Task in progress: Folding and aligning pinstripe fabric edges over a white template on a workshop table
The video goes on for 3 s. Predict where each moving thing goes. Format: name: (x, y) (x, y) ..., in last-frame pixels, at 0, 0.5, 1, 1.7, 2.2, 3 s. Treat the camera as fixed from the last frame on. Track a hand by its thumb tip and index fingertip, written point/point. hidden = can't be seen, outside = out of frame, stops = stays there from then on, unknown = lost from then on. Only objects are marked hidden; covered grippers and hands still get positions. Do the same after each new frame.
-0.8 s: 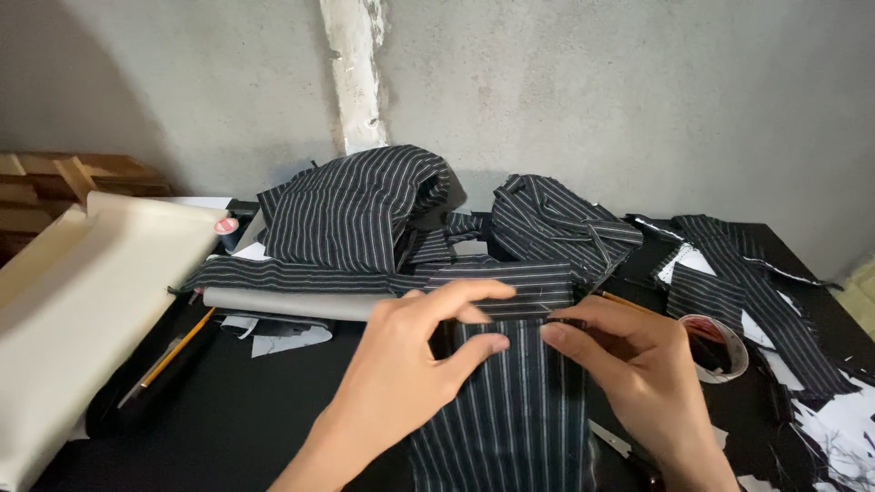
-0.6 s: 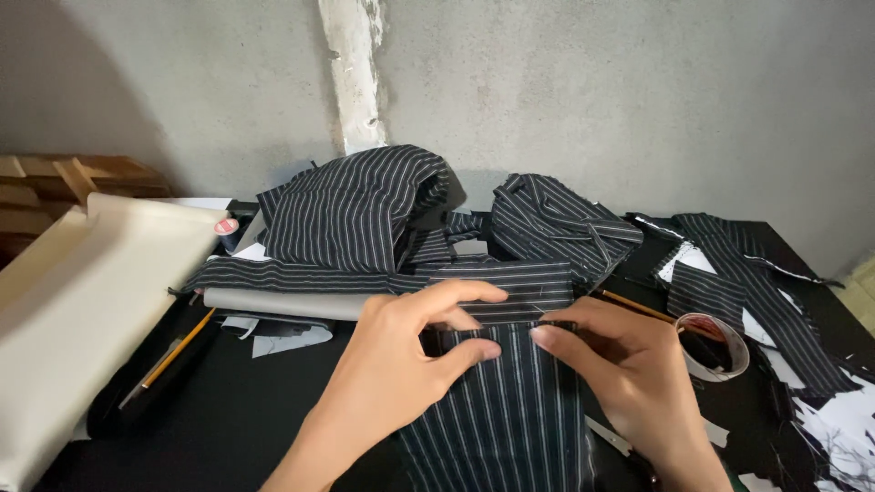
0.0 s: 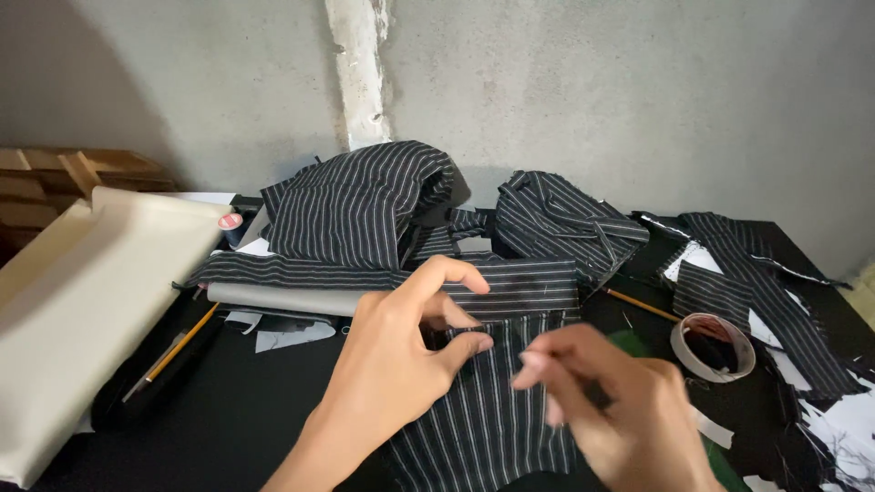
black pinstripe fabric piece: (485, 407) (485, 412) (483, 417) (502, 416) (499, 416) (490, 426)
thin metal sewing pin: (524, 331) (507, 345) (506, 347) (510, 348) (508, 340) (510, 336)
left hand: (488, 344)/(480, 298) (491, 345)/(476, 308) (489, 348)/(471, 315) (462, 351)/(484, 361) (471, 352)/(475, 350) (497, 349)/(447, 335)
right hand: (538, 361)/(532, 360) (525, 369)/(521, 393) (527, 369)/(522, 402) (531, 365)/(533, 397) (525, 362)/(531, 409) (522, 363)/(522, 386)

